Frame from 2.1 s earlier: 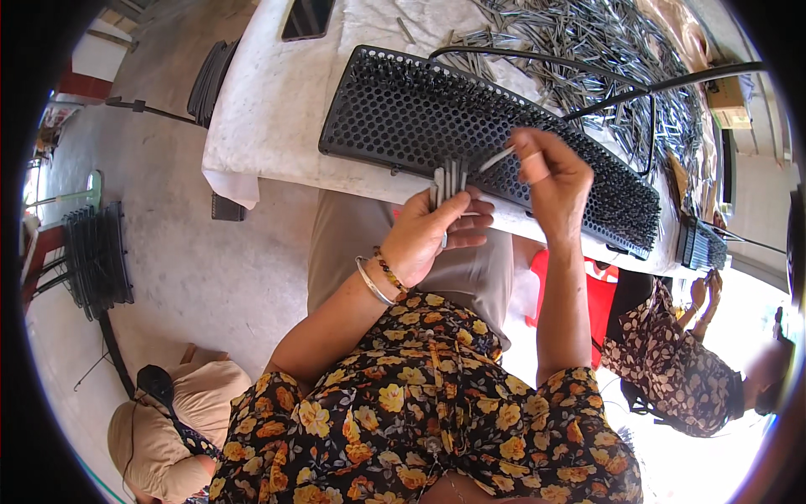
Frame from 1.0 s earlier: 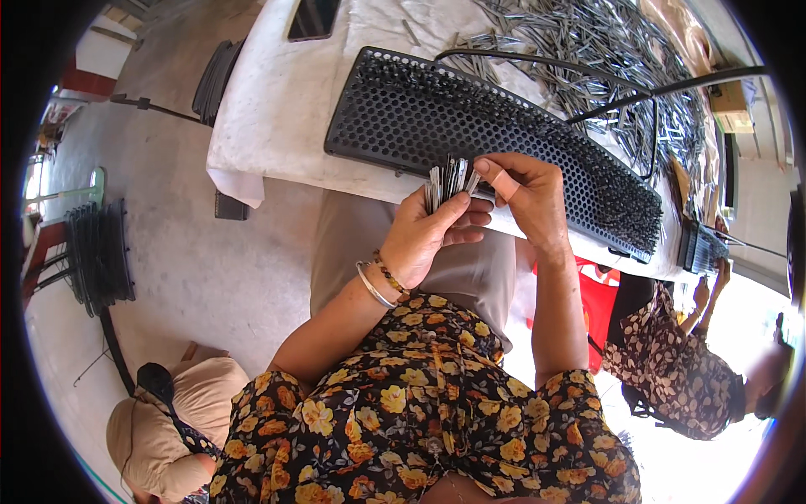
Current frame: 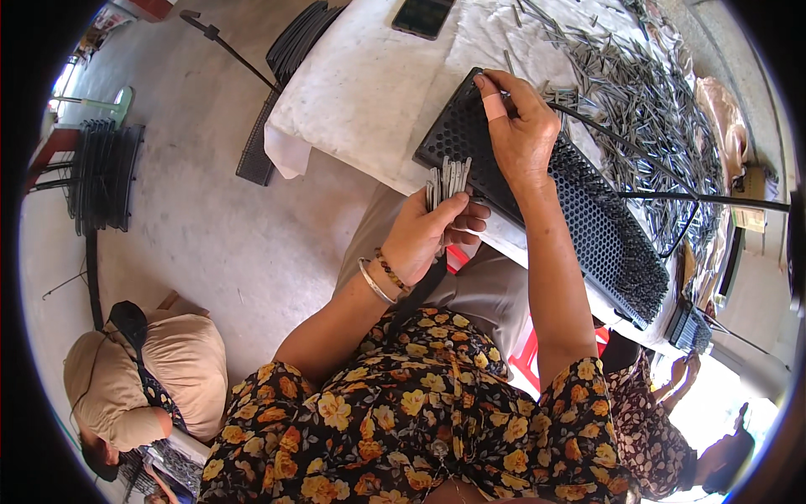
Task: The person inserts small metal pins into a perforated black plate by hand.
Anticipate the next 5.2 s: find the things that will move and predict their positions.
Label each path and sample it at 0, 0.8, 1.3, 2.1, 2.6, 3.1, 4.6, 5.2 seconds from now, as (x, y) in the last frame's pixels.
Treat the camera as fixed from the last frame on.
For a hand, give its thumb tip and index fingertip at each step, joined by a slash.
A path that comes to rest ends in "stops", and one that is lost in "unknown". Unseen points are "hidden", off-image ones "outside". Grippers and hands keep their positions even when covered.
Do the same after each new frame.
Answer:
right hand: (483, 83)/(490, 75) (479, 86)/(485, 79) (469, 97)/(476, 89) (492, 87)/(495, 78) (485, 105)/(489, 94) (519, 111)/(517, 106) (525, 107)/(528, 97) (486, 118)/(490, 105)

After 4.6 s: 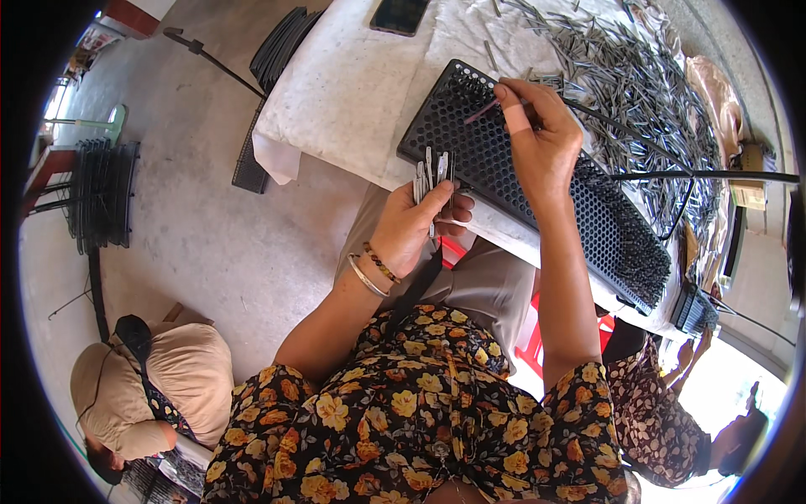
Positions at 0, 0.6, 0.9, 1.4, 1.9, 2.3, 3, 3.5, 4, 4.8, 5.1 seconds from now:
right hand: (505, 94)/(507, 84) (468, 108)/(470, 95) (447, 154)/(450, 144) (498, 92)/(502, 83) (476, 109)/(485, 100) (465, 160)/(468, 152) (507, 110)/(509, 101) (513, 105)/(515, 95) (507, 110)/(510, 100) (477, 137)/(476, 134) (466, 84)/(472, 78)

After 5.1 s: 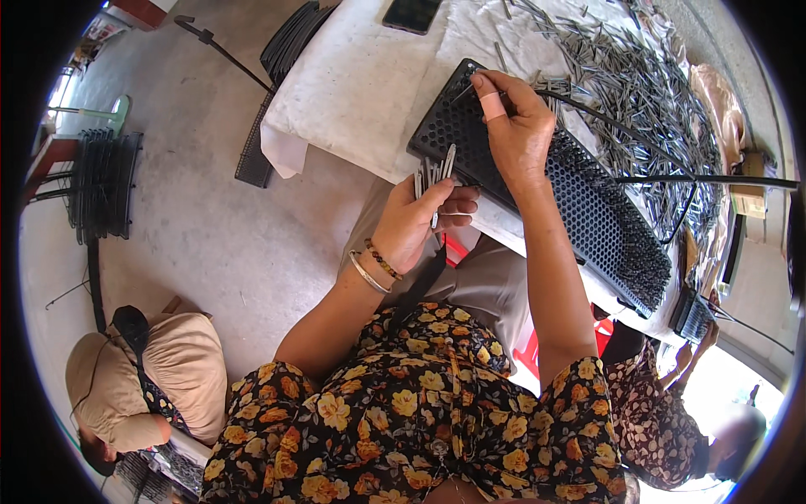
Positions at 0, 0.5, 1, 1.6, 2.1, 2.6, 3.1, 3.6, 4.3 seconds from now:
right hand: (477, 83)/(482, 77) (454, 98)/(462, 88) (495, 95)/(495, 90) (466, 94)/(475, 88) (498, 94)/(498, 94) (473, 103)/(481, 93) (465, 152)/(463, 148) (489, 101)/(494, 92) (479, 149)/(474, 149)

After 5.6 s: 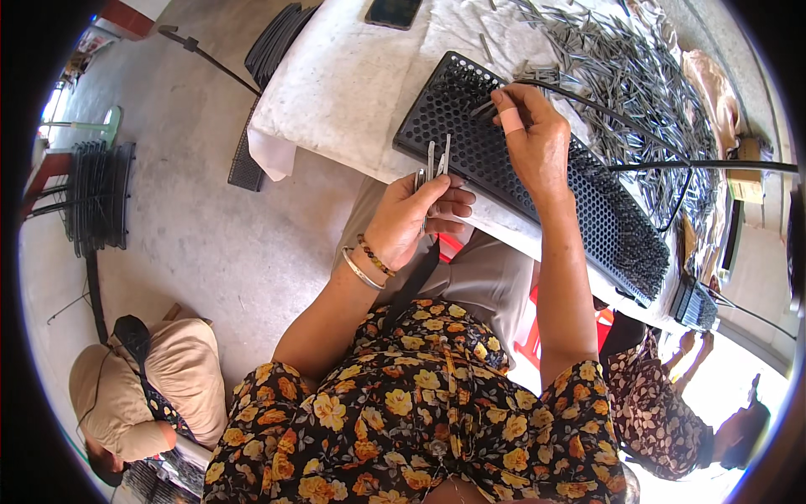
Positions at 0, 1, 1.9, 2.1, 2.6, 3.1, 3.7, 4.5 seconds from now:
bundle of small metal pins: (433, 166) (437, 167) (436, 168) (433, 170) (448, 187) (462, 195) stops
left hand: (443, 176)/(459, 182) (450, 176)/(465, 182) (450, 173)/(461, 189) (444, 172)/(452, 185) (469, 191)/(481, 196) (479, 195)/(494, 202) (474, 198)/(490, 202) (479, 196)/(495, 194)
right hand: (500, 100)/(501, 94) (481, 109)/(486, 98) (511, 99)/(514, 93) (510, 105)/(516, 99) (469, 154)/(469, 149) (546, 99)/(543, 99) (509, 110)/(512, 103) (510, 116)/(514, 103)

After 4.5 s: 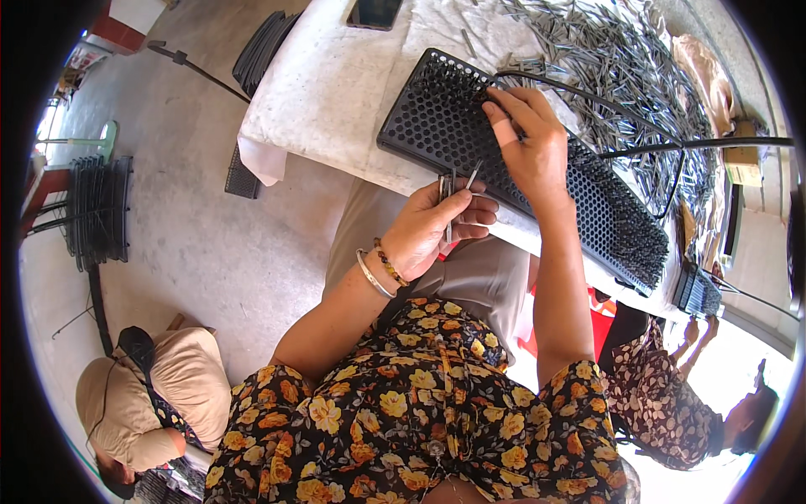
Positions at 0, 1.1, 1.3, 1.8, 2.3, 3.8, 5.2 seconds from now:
bundle of small metal pins: (448, 197) (469, 215) (473, 213) (477, 220) (476, 214) (490, 214) hidden
left hand: (465, 190)/(483, 188) (486, 203)/(508, 209) (493, 204)/(512, 211) (495, 216)/(512, 219) (493, 209)/(515, 213) (506, 213)/(526, 216) (471, 181)/(482, 172)
right hand: (492, 109)/(496, 96) (482, 178)/(484, 172) (523, 148)/(519, 145) (511, 113)/(516, 108) (510, 136)/(512, 123) (548, 121)/(546, 118) (558, 147)/(556, 140)

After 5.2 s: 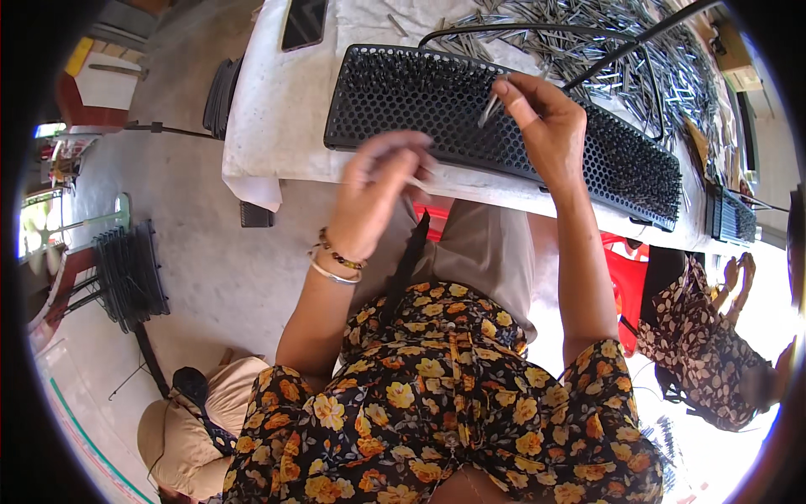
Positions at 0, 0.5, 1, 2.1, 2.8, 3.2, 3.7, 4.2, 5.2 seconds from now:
perforated black plate: (510, 122) (511, 121) (512, 120) (515, 140) (534, 158) (537, 159) (541, 161) (541, 163) (533, 160)
left hand: (411, 154)/(426, 141) (333, 111)/(333, 96) (332, 111)/(335, 96) (320, 50)/(324, 41) (558, 44)/(518, 19) (553, 56)/(563, 32) (580, 75)/(568, 19) (573, 66)/(560, 23) (533, 48)/(530, 9)
right hand: (500, 91)/(500, 85) (482, 72)/(486, 64) (479, 74)/(484, 68) (559, 137)/(560, 130) (545, 144)/(555, 135) (541, 150)/(552, 139) stops

